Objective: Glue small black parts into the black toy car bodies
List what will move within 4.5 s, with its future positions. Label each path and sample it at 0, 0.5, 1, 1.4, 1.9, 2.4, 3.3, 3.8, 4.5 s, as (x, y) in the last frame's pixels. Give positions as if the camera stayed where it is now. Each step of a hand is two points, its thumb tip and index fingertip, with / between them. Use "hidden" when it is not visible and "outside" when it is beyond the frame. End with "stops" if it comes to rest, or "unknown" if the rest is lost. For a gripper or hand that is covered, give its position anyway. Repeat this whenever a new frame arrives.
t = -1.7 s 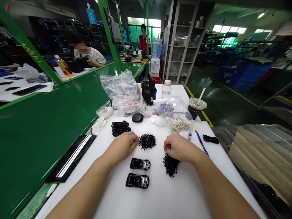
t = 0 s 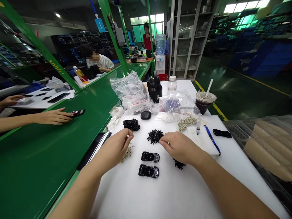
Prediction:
left hand: (133, 137)/(133, 140) (144, 133)/(146, 134) (149, 138)/(150, 143) (150, 141)/(152, 144) (136, 145)/(139, 146) (135, 170)/(139, 171) (138, 168)/(139, 171) (140, 167)/(139, 170) (139, 170)/(140, 168)
right hand: (163, 142)/(167, 151) (156, 141)/(155, 144) (152, 141)/(151, 146) (153, 142)/(153, 147) (151, 153)/(150, 152) (158, 181)/(153, 175) (157, 175)/(152, 170) (158, 174)/(152, 171) (158, 172)/(152, 170)

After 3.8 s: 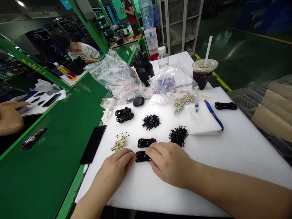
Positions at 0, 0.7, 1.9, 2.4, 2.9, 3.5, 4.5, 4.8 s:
black toy car body: (145, 156) (144, 156) (144, 156) (145, 157) (145, 157) (145, 157) (119, 114) (122, 112)
black toy car body: (146, 142) (146, 142) (146, 142) (146, 142) (146, 142) (146, 142) (147, 145) (147, 157)
left hand: (134, 156)/(136, 158) (134, 158)/(137, 156) (134, 158)/(137, 157) (130, 162)/(138, 158) (129, 164)/(138, 157) (133, 165)/(135, 147) (113, 121)/(110, 115) (117, 119)/(115, 113)
right hand: (154, 160)/(148, 158) (153, 158)/(148, 157) (154, 158)/(149, 157) (154, 159)/(151, 158) (155, 159)/(152, 159) (157, 161)/(153, 160) (158, 151)/(153, 149) (157, 161)/(152, 161)

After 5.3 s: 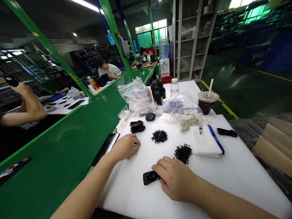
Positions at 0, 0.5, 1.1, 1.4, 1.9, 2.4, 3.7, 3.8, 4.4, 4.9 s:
black toy car body: (152, 177) (154, 172) (153, 170) stops
left hand: (140, 144)/(141, 147) (138, 143)/(140, 147) (139, 166)/(140, 170) (139, 166)/(142, 165) (142, 170)/(148, 164) (144, 168)/(146, 167) (144, 167)/(146, 169) (144, 167)/(145, 170) (143, 168)/(146, 168) (138, 172)/(146, 167)
right hand: (163, 180)/(155, 175) (163, 177)/(155, 170) (161, 176)/(154, 168) (161, 176)/(155, 167) (161, 175)/(156, 168) (161, 175)/(156, 167) (162, 172)/(153, 157) (161, 172)/(153, 156) (158, 171)/(153, 157) (160, 174)/(154, 162)

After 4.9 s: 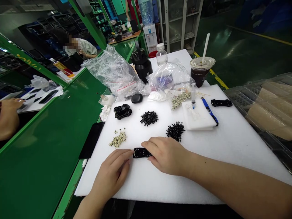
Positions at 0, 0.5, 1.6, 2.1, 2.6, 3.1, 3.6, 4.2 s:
black toy car body: (142, 153) (143, 152) (143, 153) (141, 151) (139, 108) stops
left hand: (127, 159)/(135, 153) (128, 160)/(133, 151) (127, 160)/(131, 149) (131, 153)/(137, 141) (139, 110)/(140, 103) (95, 143)/(89, 132) (99, 139)/(88, 129) (98, 138)/(89, 130)
right hand: (150, 157)/(143, 147) (150, 158)/(144, 147) (152, 159)/(143, 147) (150, 152)/(148, 147) (153, 151)/(150, 150) (154, 153)/(153, 159) stops

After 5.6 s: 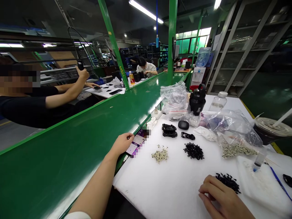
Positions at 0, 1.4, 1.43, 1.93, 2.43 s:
left hand: (136, 137)/(134, 138) (144, 134)/(142, 129) (144, 134)/(142, 129) (142, 133)/(139, 127) (144, 137)/(138, 126)
right hand: (204, 192)/(203, 199) (205, 194)/(199, 195) (206, 194)/(199, 195) (205, 194)/(197, 192) (205, 194)/(199, 194)

